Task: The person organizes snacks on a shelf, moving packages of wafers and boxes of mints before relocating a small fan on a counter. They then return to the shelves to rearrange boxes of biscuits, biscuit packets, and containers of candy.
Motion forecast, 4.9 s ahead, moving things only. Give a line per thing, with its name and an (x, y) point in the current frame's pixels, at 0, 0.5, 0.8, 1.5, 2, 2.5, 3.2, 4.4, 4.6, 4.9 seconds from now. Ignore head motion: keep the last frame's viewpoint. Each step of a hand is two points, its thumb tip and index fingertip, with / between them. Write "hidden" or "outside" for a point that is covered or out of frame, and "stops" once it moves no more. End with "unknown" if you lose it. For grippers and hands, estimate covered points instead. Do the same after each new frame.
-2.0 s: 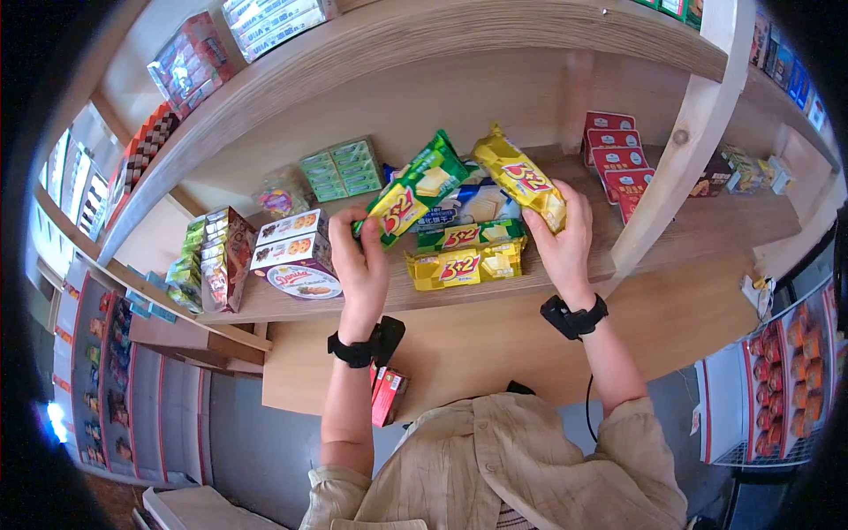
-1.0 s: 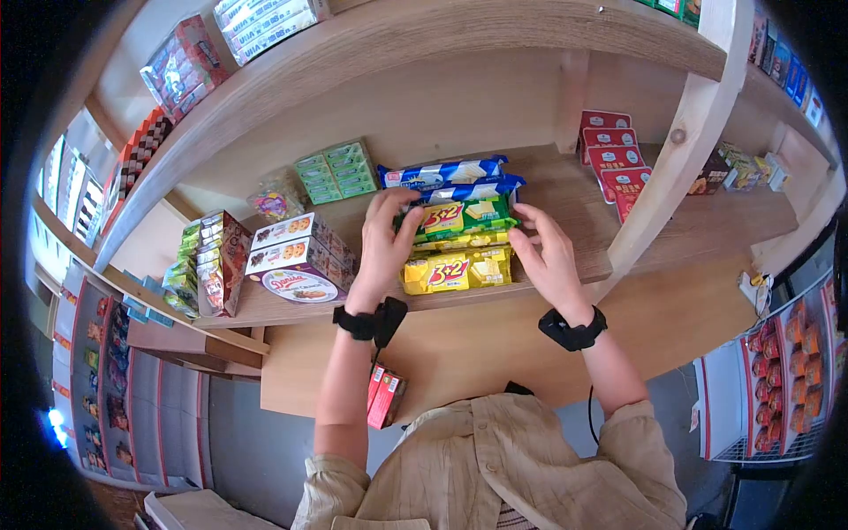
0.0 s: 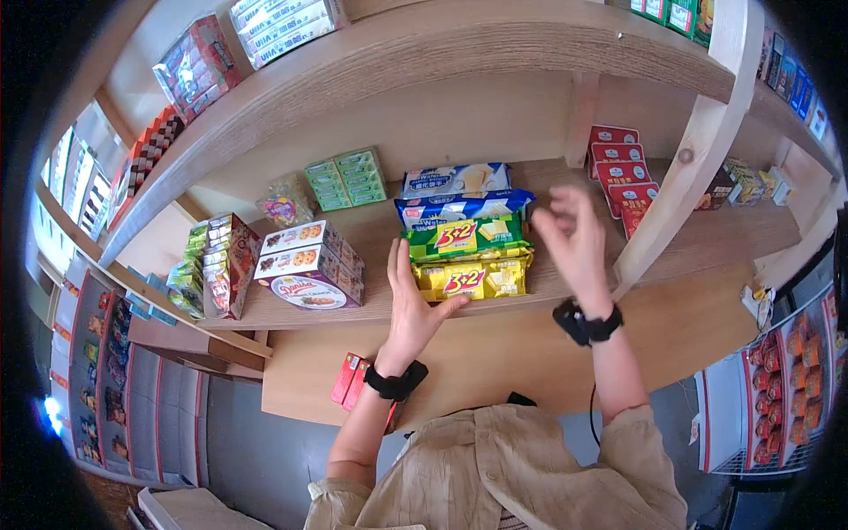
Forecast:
green 3+2 biscuit packet: (466, 235) (464, 235) (464, 234) (468, 232) (466, 224) (455, 210) (451, 210) (277, 248) stops
yellow 3+2 biscuit packet: (470, 260) (474, 259) (477, 260) (479, 256) (481, 245) (467, 232) (468, 232) (422, 242) stops
yellow 3+2 biscuit packet: (470, 280) (478, 280) (480, 279) (483, 273) (483, 262) (467, 252) (467, 251) (394, 268) stops
blue and white wafer packet: (456, 179) (456, 179) (453, 177) (459, 184) (459, 181) (450, 170) (448, 170) (360, 179) stops
blue and white wafer packet: (464, 205) (464, 205) (464, 205) (464, 205) (459, 202) (448, 189) stops
left hand: (464, 297)/(401, 240) (470, 299)/(425, 240) (472, 291)/(428, 240) (473, 278)/(430, 231) (472, 262)/(428, 218) (449, 244)/(393, 203) (385, 175)/(395, 171) (377, 410)/(355, 373) (345, 420)/(324, 393) (307, 432)/(288, 412)
right hand: (530, 218)/(553, 193) (490, 182)/(487, 166) (487, 189)/(483, 171) (509, 177)/(503, 165) (494, 182)/(504, 168) (489, 168)/(496, 152) (494, 158)/(493, 162) (351, 177)/(355, 142) (346, 160)/(340, 133) (350, 181)/(347, 157)

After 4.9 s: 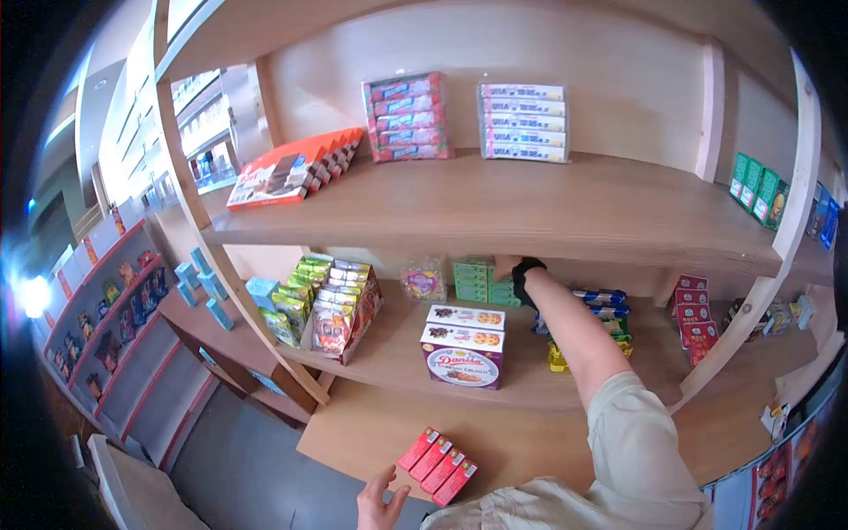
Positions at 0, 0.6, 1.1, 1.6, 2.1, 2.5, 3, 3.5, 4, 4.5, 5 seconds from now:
green Doublemint gum box: (485, 281) (488, 257) (606, 341) (657, 110) (625, 134) stops
clear container of colorful candy: (423, 278) (423, 278) (423, 278) (423, 278) (423, 278) (423, 278) (423, 278) (423, 278) (427, 277) (393, 298) (514, 323)
left hand: (410, 488)/(394, 467) (421, 476)/(410, 453) (428, 467)/(425, 445) (439, 468)/(437, 445) (420, 469)/(413, 448) (416, 455)/(410, 431) (380, 397)/(371, 369) (417, 283)/(415, 258) (419, 285)/(420, 250) (365, 315)/(377, 271) (468, 325)/(527, 192)
right hand: (493, 279)/(492, 257) (519, 264)/(520, 247) (689, 335)/(702, 312) (678, 99)/(673, 82) (637, 121)/(630, 106) (646, 140)/(639, 102) (620, 95)/(612, 44) (658, 376)/(659, 316) (656, 403)/(673, 384) (610, 389)/(629, 361) (573, 372)/(624, 245)

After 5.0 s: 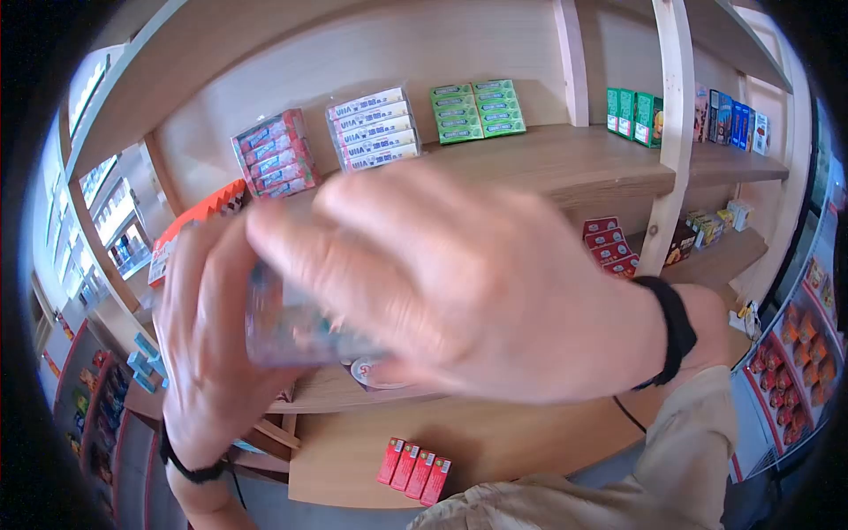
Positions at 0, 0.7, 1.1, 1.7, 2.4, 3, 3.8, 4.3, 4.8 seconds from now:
clear container of colorful candy: (307, 311) (572, 90) (550, 98) (539, 103) (539, 103) (539, 103) (539, 103) (547, 102) (562, 105)
left hand: (303, 325)/(268, 213) (348, 281)/(330, 204) (335, 282)/(316, 215) (328, 281)/(315, 216) stops
right hand: (380, 341)/(330, 224) (585, 97)/(560, 57) (559, 103)/(549, 71) (556, 96)/(545, 72) (486, 117)/(475, 85) (475, 106)/(474, 96) (520, 90)/(514, 60) (561, 111)/(542, 77) (572, 101)/(554, 78)

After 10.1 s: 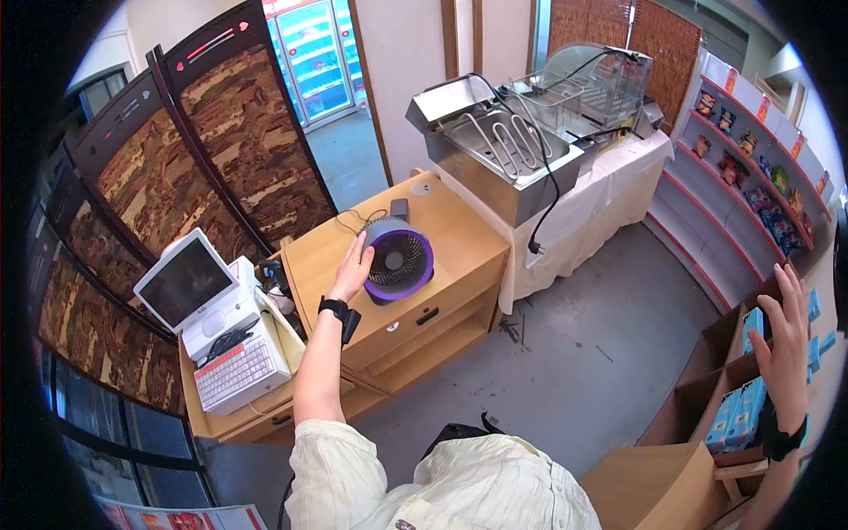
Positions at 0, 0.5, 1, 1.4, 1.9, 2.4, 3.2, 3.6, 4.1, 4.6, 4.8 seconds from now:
left hand: (372, 248)/(363, 232) (422, 308)/(423, 303) (511, 400)/(521, 386) (608, 449)/(619, 441) outside outside unknown
right hand: (771, 322)/(768, 298) (742, 368)/(757, 338) (646, 489)/(662, 487) outside unknown

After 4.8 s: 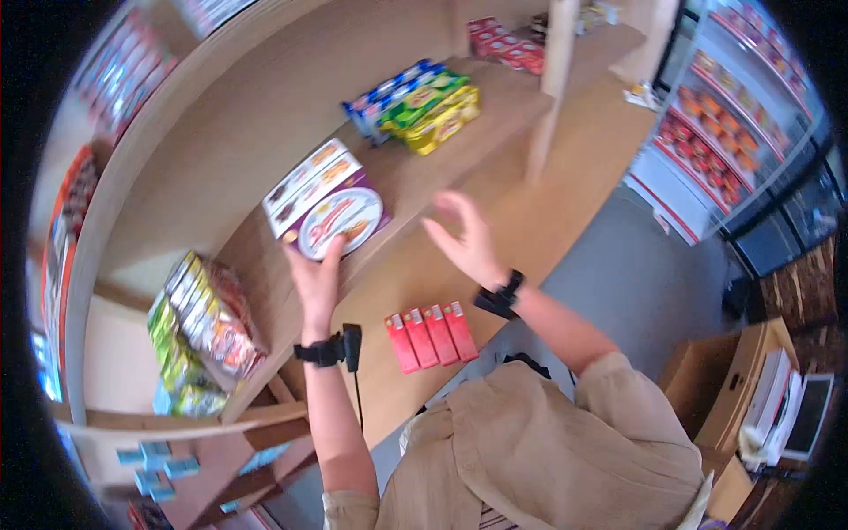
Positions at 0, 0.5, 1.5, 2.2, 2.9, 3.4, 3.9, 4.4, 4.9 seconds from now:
yellow 3+2 biscuit packet: (444, 126) (444, 126) (444, 126) (444, 126) (444, 126) (444, 126) (444, 126) (444, 126) (463, 109)
bunch of four red biscuit boxes: (431, 337) (431, 337) (442, 327) (539, 207) (545, 64) (497, 33) (495, 58) (490, 50) (483, 48)
left hand: (338, 236)/(296, 219) (400, 355)/(341, 328) (436, 340)/(413, 320) (525, 232)/(477, 179) (527, 58)/(488, 36) (469, 1)/(452, 2) (463, 29)/(451, 35) (454, 54)/(424, 34) (448, 128)/(415, 83)
right hand: (422, 230)/(436, 198) (455, 323)/(462, 290) (469, 340)/(460, 313) (567, 238)/(570, 192) (574, 103)/(573, 70) (521, 73)/(530, 50) (519, 86)/(532, 69) (503, 82)/(526, 56) (511, 80)/(530, 53)

